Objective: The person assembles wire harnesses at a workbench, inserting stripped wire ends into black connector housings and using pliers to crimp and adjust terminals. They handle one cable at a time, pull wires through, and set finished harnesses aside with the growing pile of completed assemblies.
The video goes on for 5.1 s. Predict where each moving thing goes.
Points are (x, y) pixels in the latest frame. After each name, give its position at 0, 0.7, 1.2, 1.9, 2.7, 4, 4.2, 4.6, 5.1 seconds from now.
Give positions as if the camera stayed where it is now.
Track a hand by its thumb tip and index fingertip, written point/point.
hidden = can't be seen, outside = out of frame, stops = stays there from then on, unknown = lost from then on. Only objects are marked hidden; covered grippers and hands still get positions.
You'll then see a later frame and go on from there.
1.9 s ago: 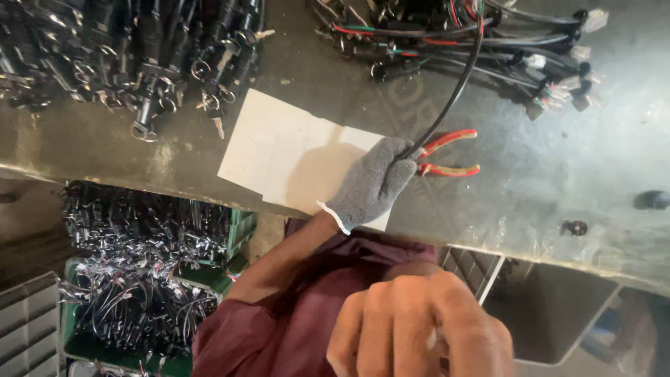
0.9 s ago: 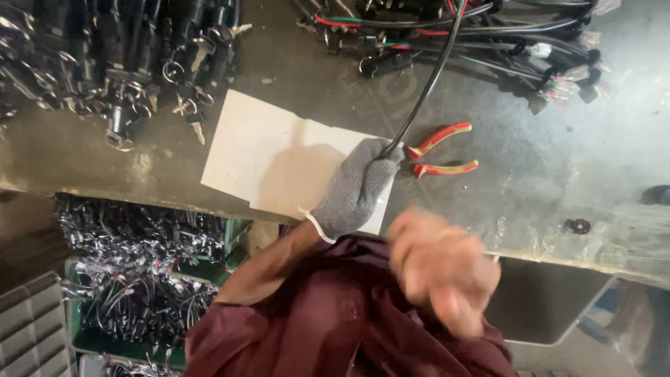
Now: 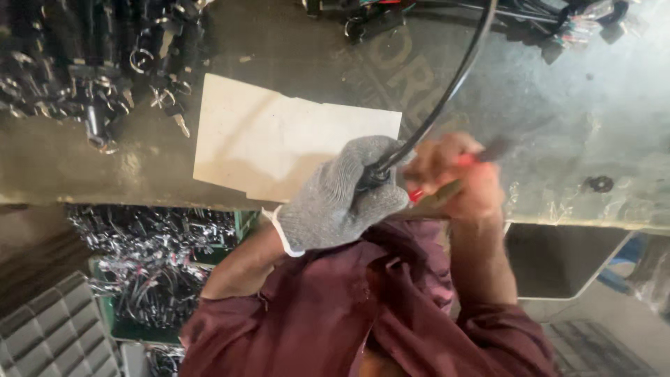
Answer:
red and yellow needle-nose pliers: (461, 170) (412, 171) (408, 172) (427, 159) (412, 167) (398, 188) (401, 182) (408, 185) (408, 181)
black key switch wire harness: (400, 154) (404, 166) (392, 159) (396, 167) (402, 165) (390, 163) (399, 165) (413, 198) (406, 203)
left hand: (398, 201)/(392, 146) (391, 218)/(390, 149) (392, 195)/(373, 131) (386, 218)/(384, 143) (391, 205)/(386, 138) (362, 184)/(365, 148) (392, 201)/(373, 137) (399, 246)/(406, 176) (380, 230)/(395, 166)
right hand: (428, 170)/(422, 153) (383, 165)/(402, 150) (382, 171)/(398, 148) (405, 160)/(412, 144) (394, 163)/(408, 151) (382, 189)/(399, 169) (370, 162)/(399, 166) (375, 182)/(397, 167) (385, 184)/(400, 161)

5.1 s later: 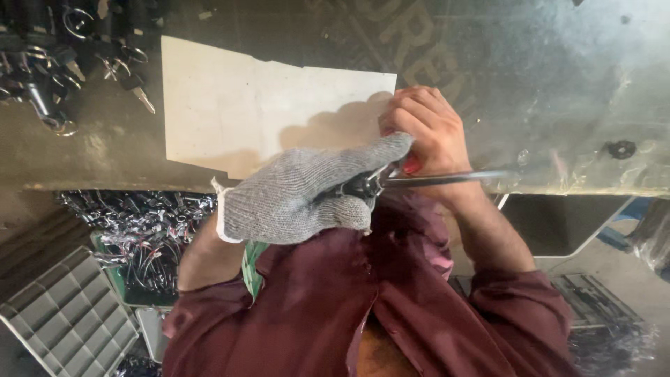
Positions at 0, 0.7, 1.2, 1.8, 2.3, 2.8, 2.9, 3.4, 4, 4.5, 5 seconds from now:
red and yellow needle-nose pliers: (404, 153) (419, 101) stops
black key switch wire harness: (400, 182) (70, 88) hidden hidden hidden hidden hidden hidden hidden hidden hidden
black key switch wire harness: hidden hidden hidden (388, 146) (358, 181) (475, 219) (441, 190) (377, 116) (344, 145) (349, 130) (375, 100)
left hand: (371, 214)/(388, 140) (126, 80)/(65, 11) (300, 48)/outside (357, 122)/(376, 107) (250, 155)/(292, 143) (442, 233)/(439, 187) (437, 207)/(428, 158) (359, 147)/(388, 152) (375, 158)/(360, 124) (387, 153)/(372, 110) (391, 147)/(387, 97)
right hand: (379, 157)/(394, 132) (386, 111)/(421, 48) unknown

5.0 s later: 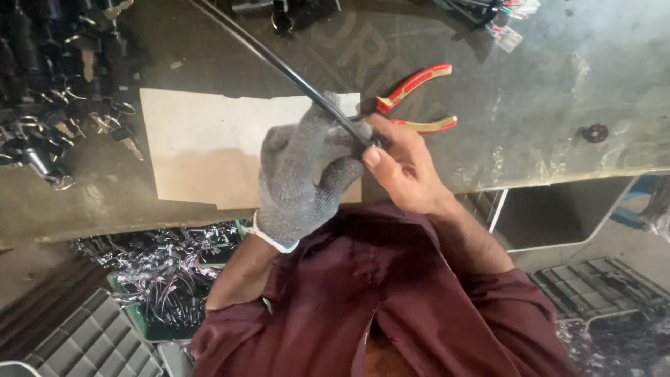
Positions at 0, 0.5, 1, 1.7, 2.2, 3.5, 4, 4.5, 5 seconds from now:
red and yellow needle-nose pliers: (392, 113) (392, 113) (392, 113) (392, 113) (392, 113) (412, 108) (385, 158) (385, 149) (397, 161)
black key switch wire harness: (343, 119) (329, 154) (339, 164) (382, 139) (371, 145) (348, 128) (371, 169) (356, 151) (364, 153)
left hand: (364, 161)/(349, 117) (362, 186)/(371, 147) (358, 193)/(362, 181) (347, 173)/(343, 141) (344, 171)/(336, 148) (343, 168)/(335, 128) (362, 210)/(347, 138) (362, 187)/(332, 119) (350, 170)/(319, 140)
right hand: (374, 155)/(359, 145) (362, 173)/(335, 156) (356, 201)/(327, 168) (384, 151)/(355, 114) (366, 168)/(361, 150) (403, 131)/(426, 90) (357, 149)/(380, 132) (374, 154)/(379, 122) (386, 158)/(398, 145)

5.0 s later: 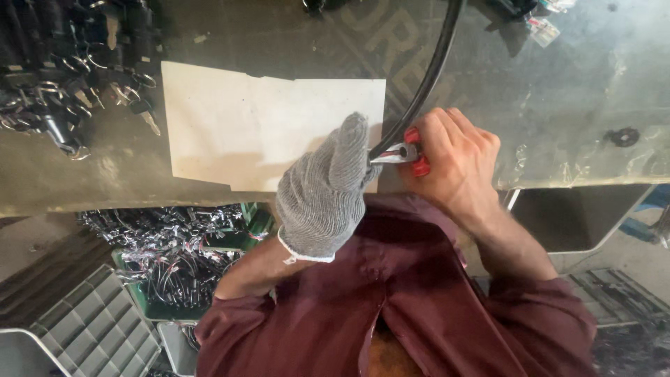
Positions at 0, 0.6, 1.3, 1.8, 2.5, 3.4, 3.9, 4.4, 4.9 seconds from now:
red and yellow needle-nose pliers: (416, 153) (408, 153) (413, 97) (420, 87) stops
black key switch wire harness: (385, 142) (411, 179) (199, 125) (80, 33) stops
black key switch wire harness: hidden hidden hidden hidden (391, 162) (435, 235) (367, 139) (355, 151) (353, 144)
left hand: (368, 159)/(341, 125) (386, 219)/(393, 139) (237, 113)/(180, 77) (324, 107)/(279, 39) (397, 170)/(393, 142) (441, 268)/(450, 257) (356, 151)/(374, 169) (361, 165)/(350, 147) (383, 167)/(379, 135)
right hand: (404, 150)/(418, 137) (367, 148)/(400, 139) (380, 125)/(419, 74) outside (422, 157)/(405, 167) (546, 272)/(489, 276) (515, 72)/(499, 29) (387, 159)/(392, 122) (396, 161)/(391, 123)

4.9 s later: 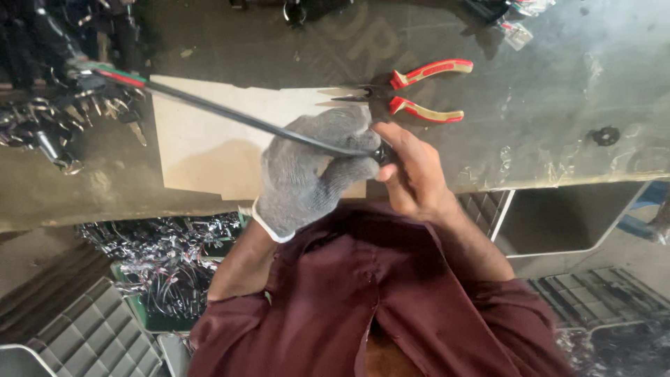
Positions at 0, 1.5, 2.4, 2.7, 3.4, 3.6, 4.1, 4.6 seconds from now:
red and yellow needle-nose pliers: (402, 93) (405, 91) (403, 146) (395, 150) (398, 161) (401, 162) (398, 125) (429, 78)
black key switch wire harness: (340, 151) (318, 102) (382, 162) (369, 145) (379, 142) (397, 174) (329, 138) (248, 107)
left hand: (370, 172)/(363, 141) (328, 131)/(340, 115) (358, 208)/(349, 147) (368, 179)/(336, 121) (365, 173)/(349, 120) (380, 226)/(381, 143) (313, 148)/(272, 100) (272, 106)/(221, 44)
right hand: (384, 166)/(378, 129) (379, 133)/(412, 78) (375, 134)/(395, 126) (379, 150)/(394, 127) (390, 156)/(402, 146) (354, 152)/(387, 137) (394, 116)/(402, 95) (401, 7)/(397, 7)

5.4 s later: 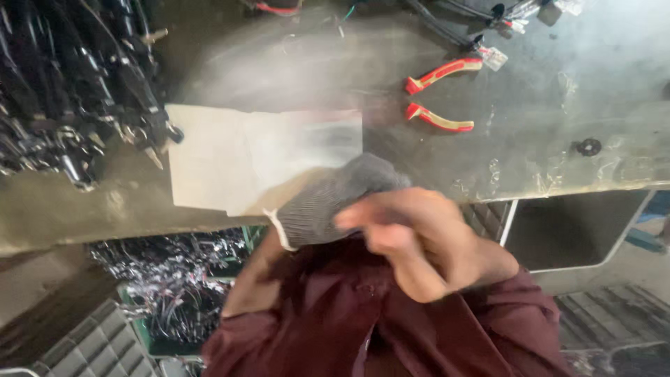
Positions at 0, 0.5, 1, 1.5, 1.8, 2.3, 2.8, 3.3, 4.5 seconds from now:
red and yellow needle-nose pliers: (417, 97) (417, 97) (417, 97) (417, 97) (417, 97) (417, 97) (417, 97) (417, 97) (462, 124)
black key switch wire harness: (382, 204) (286, 165) (429, 224) (344, 151) (337, 154) (338, 181) (343, 158) (328, 193) (383, 161)
left hand: (388, 195)/(376, 167) (333, 167)/(353, 171) (449, 258)/(428, 203) (339, 179)/(354, 161) (337, 165)/(332, 144) (367, 194)/(351, 160) (356, 184)/(342, 149) (356, 217)/(364, 180) (349, 195)/(370, 168)
right hand: (369, 209)/(338, 200) (359, 196)/(370, 177) (622, 274)/(612, 288) (397, 153)/(384, 98) (385, 159)/(386, 134) (388, 183)/(373, 154) (371, 174)/(363, 169) (359, 198)/(347, 189) (400, 150)/(409, 134)

